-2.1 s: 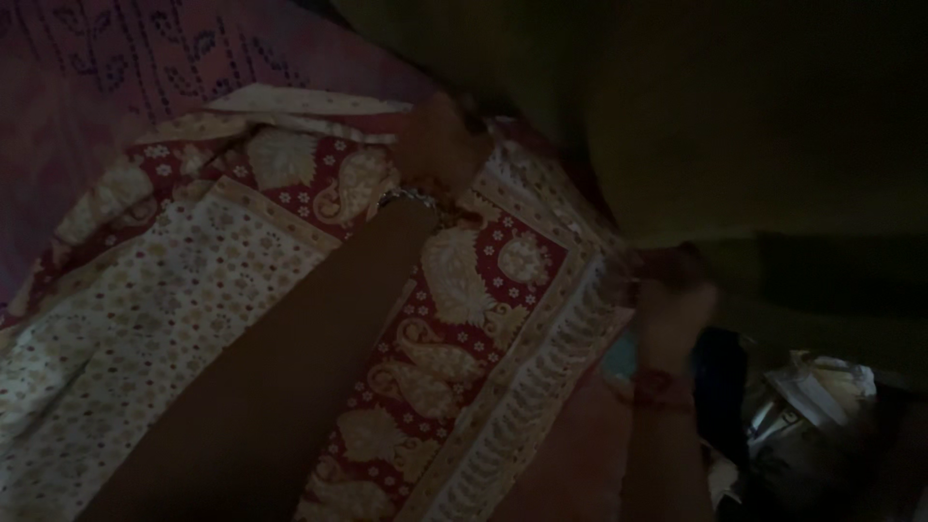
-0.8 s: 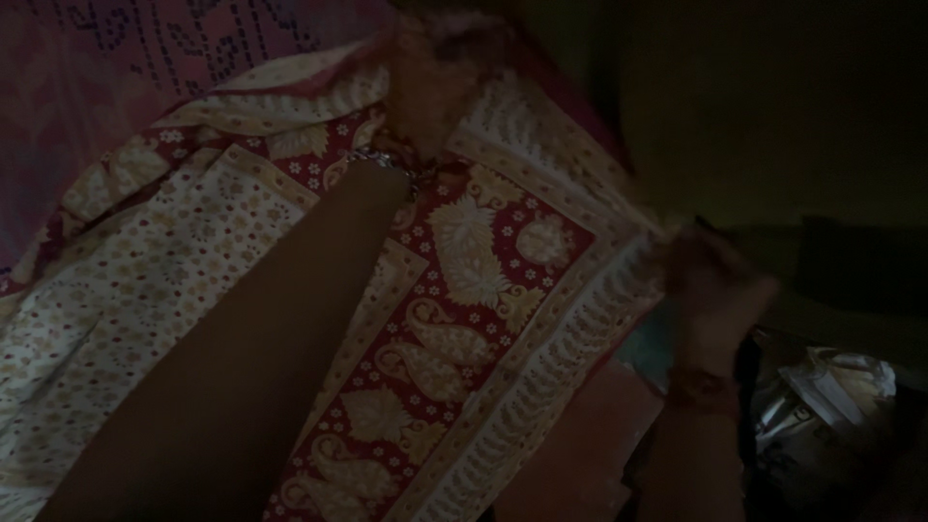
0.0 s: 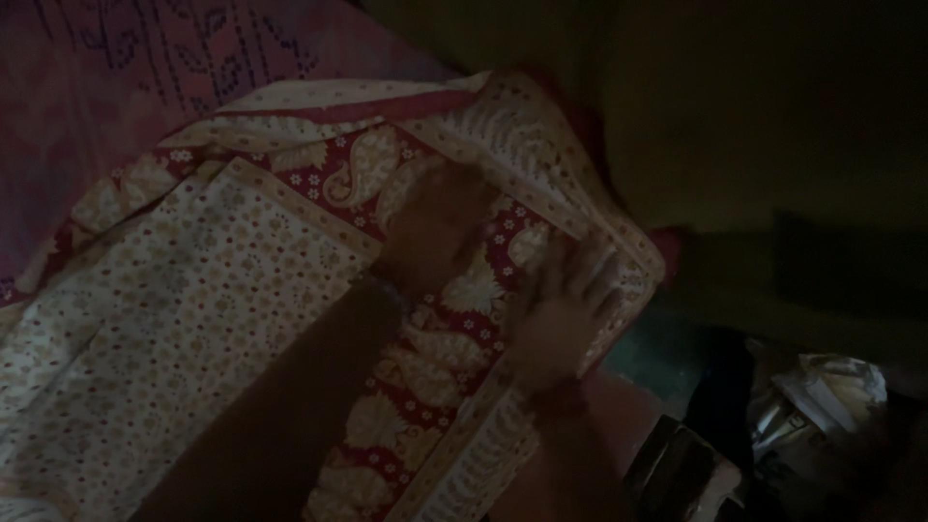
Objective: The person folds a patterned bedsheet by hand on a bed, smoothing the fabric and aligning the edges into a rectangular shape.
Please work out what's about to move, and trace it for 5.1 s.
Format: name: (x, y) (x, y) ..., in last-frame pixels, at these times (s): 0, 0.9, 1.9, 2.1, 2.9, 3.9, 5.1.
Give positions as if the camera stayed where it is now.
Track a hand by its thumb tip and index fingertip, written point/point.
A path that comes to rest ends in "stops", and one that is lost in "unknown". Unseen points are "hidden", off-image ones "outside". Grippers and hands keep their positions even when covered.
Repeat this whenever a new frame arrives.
red and cream patterned bedsheet: (268, 290) (232, 330) (121, 473) outside outside outside (110, 480)
left hand: (486, 224)/(499, 181) (408, 380)/(414, 329) outside outside outside outside/(127, 517) outside/(281, 515)
right hand: (530, 266)/(565, 226) (400, 407)/(412, 360) (390, 520)/(410, 473) (384, 486)/(411, 434) outside outside/(181, 506) outside/(319, 465)

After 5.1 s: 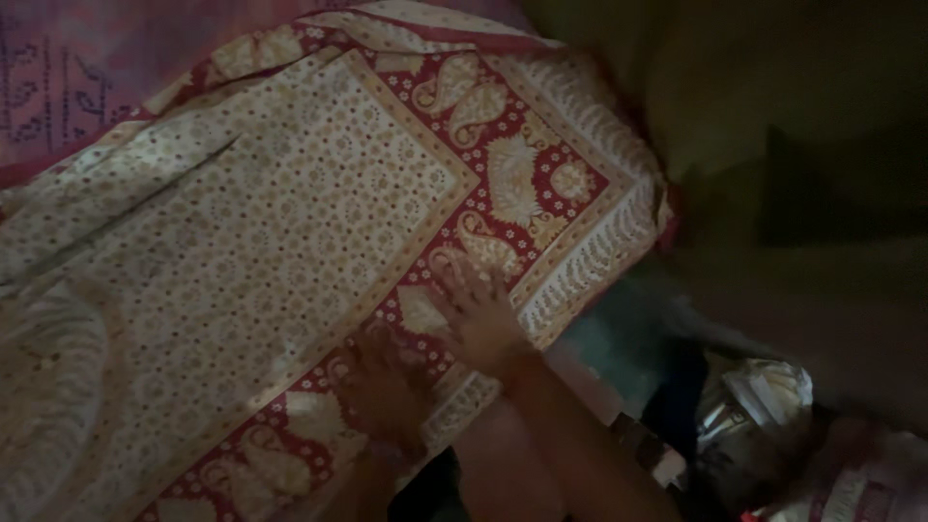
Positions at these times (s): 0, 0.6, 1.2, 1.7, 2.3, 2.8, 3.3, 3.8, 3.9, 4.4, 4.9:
red and cream patterned bedsheet: (276, 254) (317, 236) (376, 230) (372, 211) (353, 232) (340, 241) (297, 284) (217, 376) (221, 388) (204, 441) (190, 456)
left hand: (423, 364)/(382, 327) (431, 271)/(393, 235) (565, 274)/(553, 237) (592, 313)/(587, 273) (573, 358)/(564, 326) (573, 358)/(564, 332) (443, 332)/(408, 315) (418, 489)/(409, 475) (399, 521)/(391, 505) outside outside
right hand: (440, 336)/(429, 287) (450, 240)/(451, 189) (595, 236)/(622, 195) (648, 212)/(670, 197) (629, 264)/(616, 256) (672, 266)/(663, 260) (502, 290)/(508, 273) (459, 465)/(444, 440) (427, 510)/(415, 497) outside outside

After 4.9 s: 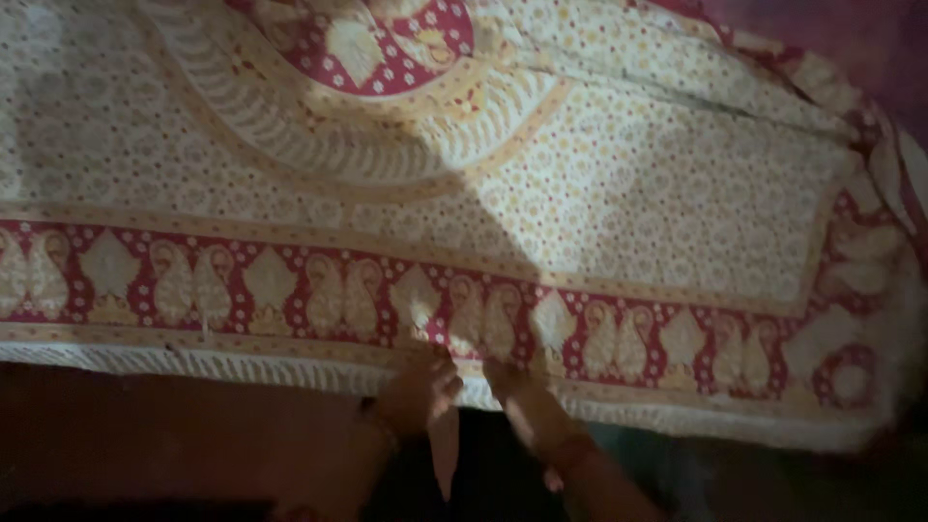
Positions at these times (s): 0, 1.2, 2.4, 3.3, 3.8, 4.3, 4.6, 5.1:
red and cream patterned bedsheet: (464, 203) (474, 196) (458, 205) (475, 212) (476, 211) (489, 204) (502, 195) (585, 176)
left hand: (451, 399)/(452, 386) (397, 352)/(396, 353) (362, 314)/(364, 312) (340, 332)/(339, 327) (336, 336)/(332, 331) (393, 297)/(379, 278) (550, 351)/(576, 333) (547, 443)/(585, 426)
right hand: (501, 399)/(486, 378) (480, 354)/(476, 352) (523, 343)/(490, 347) (581, 378)/(558, 362) (535, 354)/(549, 342) (591, 412)/(611, 407) (603, 381)/(620, 390) (664, 393)/(654, 384)

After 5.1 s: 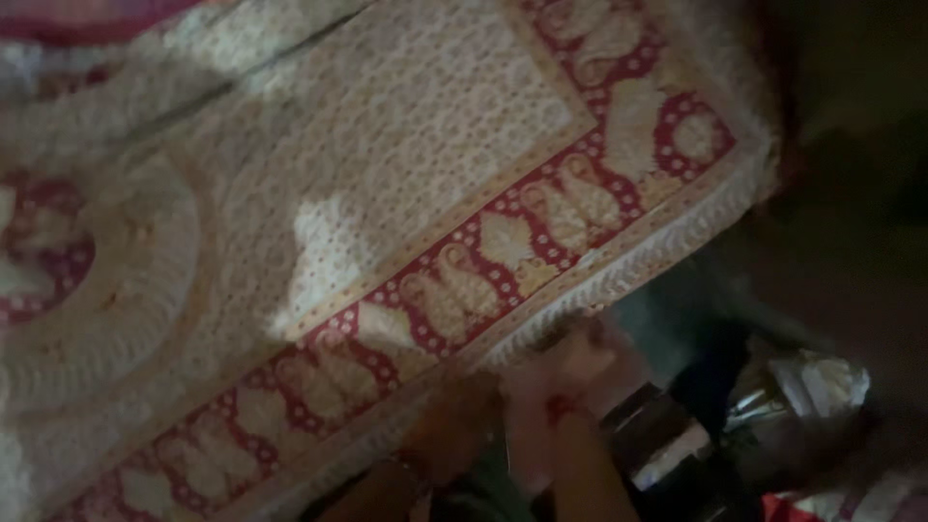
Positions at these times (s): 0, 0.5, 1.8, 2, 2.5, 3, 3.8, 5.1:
red and cream patterned bedsheet: (319, 225) (367, 192) (441, 129) (438, 129) (438, 128) (434, 120) (404, 134) (430, 156)
left hand: (488, 465)/(515, 417) (553, 321)/(573, 306) (629, 260)/(645, 254) (628, 265)/(639, 258) (630, 276)/(658, 264) (635, 280)/(668, 221) (586, 268)/(617, 226) (496, 305)/(516, 265)
right hand: (571, 318)/(564, 312) (589, 317)/(584, 312) (710, 276)/(702, 255) (762, 218)/(737, 200) (761, 219)/(707, 189) (742, 231)/(691, 199) (591, 293)/(556, 291) (541, 337)/(535, 328)

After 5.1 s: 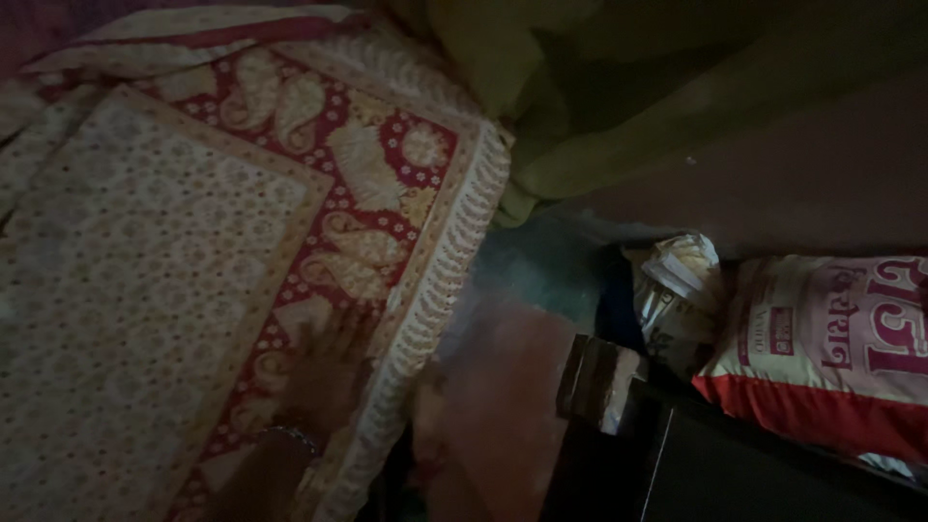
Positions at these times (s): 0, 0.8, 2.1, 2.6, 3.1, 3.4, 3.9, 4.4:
red and cream patterned bedsheet: (218, 261) outside outside outside outside outside outside outside
left hand: (372, 362)/(370, 313) outside outside outside outside outside outside outside
right hand: (436, 363)/(433, 355) outside/(155, 481) outside outside outside outside outside outside

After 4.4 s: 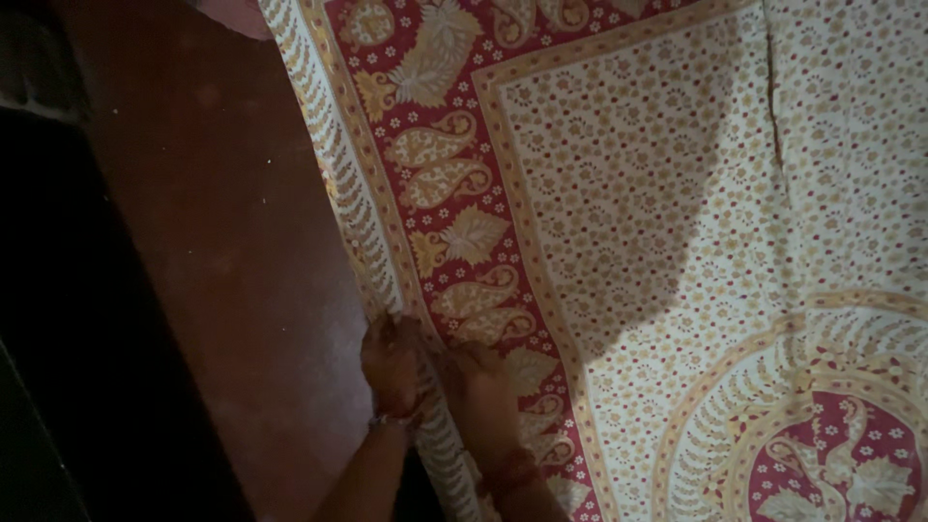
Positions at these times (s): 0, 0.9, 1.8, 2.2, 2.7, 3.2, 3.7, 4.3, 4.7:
red and cream patterned bedsheet: (638, 246) (631, 221) (629, 235) (628, 227) (636, 220) (672, 255) (668, 272) (646, 253) (625, 261)
left hand: (410, 318)/(410, 315) (390, 308)/(380, 315) (386, 267)/(375, 271) (363, 250)/(352, 252) (349, 197)/(335, 196) (334, 142)/(315, 134) (312, 91)/(287, 73) outside outside
right hand: (449, 368)/(446, 361) (396, 391)/(407, 324) (391, 394)/(409, 321) (397, 385)/(405, 328) (407, 403)/(406, 365) (497, 378)/(496, 355) (498, 349)/(497, 332) (472, 339)/(479, 306) (490, 303)/(496, 274)

